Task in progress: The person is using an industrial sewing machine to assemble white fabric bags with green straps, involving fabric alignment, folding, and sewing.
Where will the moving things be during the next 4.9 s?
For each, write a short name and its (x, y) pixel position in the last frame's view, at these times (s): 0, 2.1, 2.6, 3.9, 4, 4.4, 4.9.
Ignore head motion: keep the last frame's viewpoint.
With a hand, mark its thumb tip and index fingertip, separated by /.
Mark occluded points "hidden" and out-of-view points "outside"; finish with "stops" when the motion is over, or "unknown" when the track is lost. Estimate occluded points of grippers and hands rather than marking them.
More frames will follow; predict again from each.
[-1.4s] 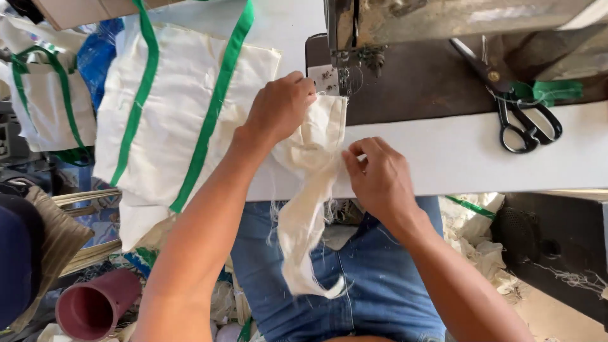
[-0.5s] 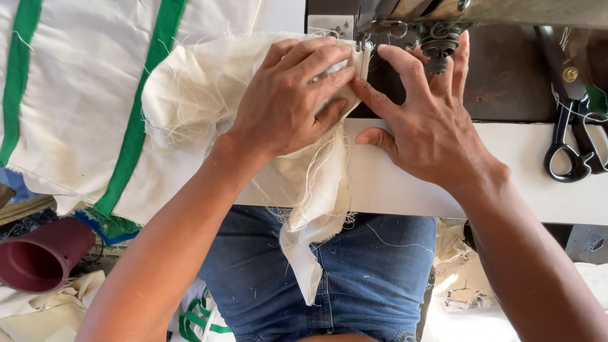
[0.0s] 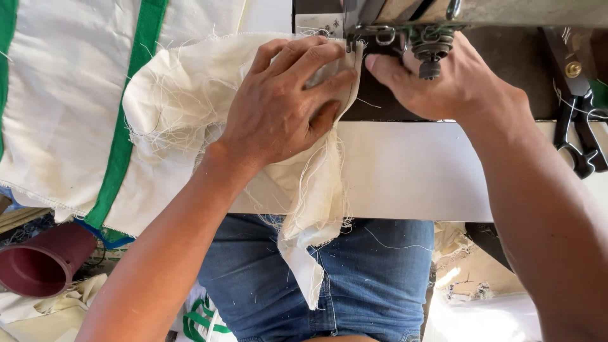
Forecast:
frayed cream fabric piece: (285, 166) (286, 164) (301, 153) (330, 159) (334, 155) (317, 143) (316, 135)
left hand: (336, 93)/(351, 76) (328, 92)/(345, 74) (332, 87)/(341, 69) (329, 132)/(341, 112) (329, 138)/(341, 113) (336, 106)/(338, 70) (322, 73)/(301, 58)

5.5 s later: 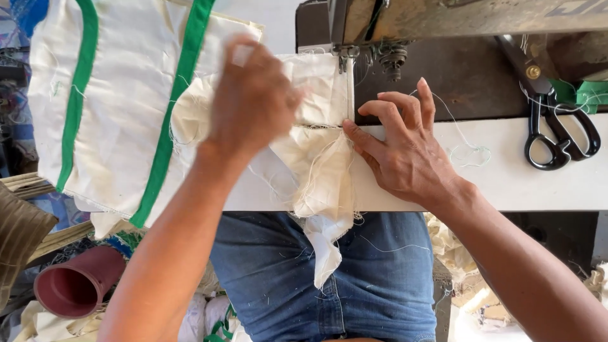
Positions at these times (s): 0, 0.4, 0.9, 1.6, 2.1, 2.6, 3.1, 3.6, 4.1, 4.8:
frayed cream fabric piece: (313, 133) (324, 144) (324, 122) (316, 93) (295, 98) (296, 106) (298, 62) (303, 90) (299, 100) (299, 100)
bunch of loose white threads: hidden hidden hidden hidden hidden hidden hidden hidden (397, 95) (416, 63)
left hand: (318, 98)/(298, 98) (337, 143)/(340, 115) (327, 129)/(337, 100) (323, 102)/(321, 78) (339, 267)/(292, 229) (259, 259)/(261, 217) (341, 111)/(324, 89) (330, 135)/(322, 140) (259, 201)/(257, 209) (298, 204)/(277, 173)
right hand: (355, 139)/(344, 127) (353, 138)/(346, 128) (357, 120)/(343, 104) (389, 126)/(389, 112) (352, 247)/(372, 217) (348, 196)/(338, 180) (357, 122)/(363, 105) (339, 101)/(339, 88) (415, 104)/(413, 116) (337, 213)/(342, 160)

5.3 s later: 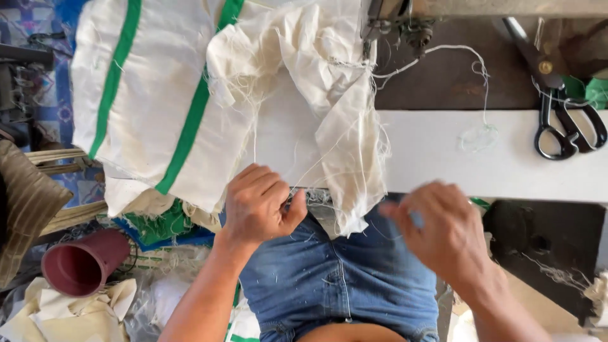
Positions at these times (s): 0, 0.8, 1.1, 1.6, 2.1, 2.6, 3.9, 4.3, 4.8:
frayed cream fabric piece: (318, 81) (318, 81) (345, 86) (333, 100) (332, 104) (332, 104) (279, 60) (285, 63) (275, 54)
bunch of loose white threads: (437, 49) (443, 136) (442, 146) (437, 173) (437, 173) (437, 173) (424, 81) (461, 109) (450, 96)
left hand: (301, 184)/(272, 209) (304, 232)/(284, 207) (364, 237)/(358, 209) (350, 206)/(337, 219) (321, 230)/(320, 232) (317, 234)/(301, 215) (146, 110)/(185, 88) (285, 135)/(248, 98) (345, 92)/(342, 80)
right hand: (372, 227)/(393, 220) (467, 174)/(460, 160) (394, 193)/(405, 135) (371, 214)/(372, 214) (387, 266)/(383, 269) (415, 243)/(422, 226) (429, 79)/(435, 57) (365, 71)/(369, 61) (365, 67)/(363, 68)

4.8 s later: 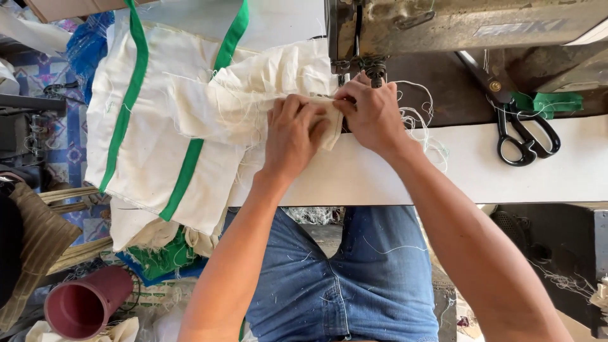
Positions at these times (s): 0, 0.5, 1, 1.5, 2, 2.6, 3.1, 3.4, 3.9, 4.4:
black tailor scissors: (502, 100) (502, 100) (502, 100) (502, 100) (488, 145) (371, 164) (362, 157) (370, 168) (513, 240) (592, 282)
bunch of loose white threads: (413, 119) (418, 119) (352, 105) (370, 124) (366, 125) (392, 133) (384, 130) (392, 132) (404, 152) (496, 262)
left hand: (325, 122)/(321, 113) (324, 123)/(313, 117) (330, 124)/(326, 106) (325, 99)/(336, 93) (318, 100)/(331, 89) (323, 103)/(333, 95) (333, 102)/(329, 101) (328, 102)/(325, 102) (406, 157)/(410, 138) (457, 295)/(455, 291)
right hand: (340, 100)/(339, 101) (351, 111)/(360, 93) (358, 110)/(366, 117) (504, 126)/(517, 104) (504, 178)/(485, 147) (413, 187)/(373, 167) (368, 181)/(364, 157) (373, 204)/(372, 173) (521, 307)/(515, 232) outside/(598, 275)

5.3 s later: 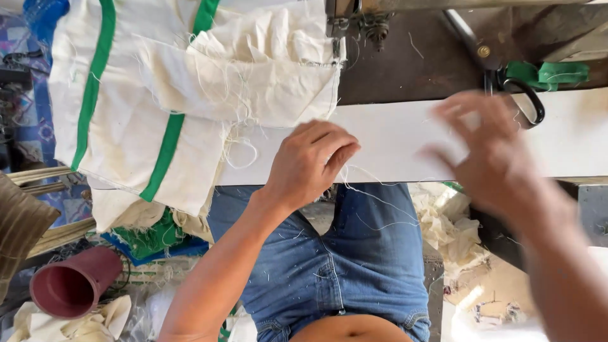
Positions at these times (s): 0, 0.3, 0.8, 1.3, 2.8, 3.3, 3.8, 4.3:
frayed cream fabric piece: (257, 68) (257, 68) (257, 68) (245, 58) (258, 66) (259, 61) (254, 59) (247, 63)
left hand: (349, 143)/(348, 142) (300, 173)/(301, 164) (338, 199)/(358, 184) (326, 85)/(328, 83) (328, 79)/(337, 64) (327, 82)/(336, 68) (324, 82)/(332, 69) (332, 86)/(335, 74)
right hand: (424, 155)/(433, 115) (347, 205)/(344, 196) (475, 252)/(482, 231) (336, 108)/(334, 100) unknown

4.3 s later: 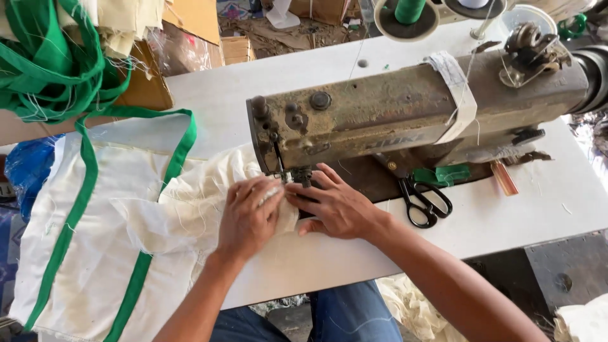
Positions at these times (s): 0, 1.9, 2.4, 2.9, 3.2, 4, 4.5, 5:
frayed cream fabric piece: (209, 199) (208, 196) (207, 195) (215, 190) (208, 190) (205, 182) (195, 174) (199, 169)
left hand: (283, 203)/(284, 194) (287, 208)/(286, 190) (286, 204)/(285, 187) (312, 287)/(300, 295) (282, 228)/(284, 207) (278, 229)/(281, 199) (272, 207)/(277, 182) (271, 208)/(275, 183)
right hand: (298, 238)/(287, 196) (445, 191)/(470, 165) (436, 197)/(466, 163) (314, 249)/(309, 208) (296, 247)/(289, 211) (308, 236)/(296, 199) (426, 200)/(450, 164) (425, 199)/(449, 167)

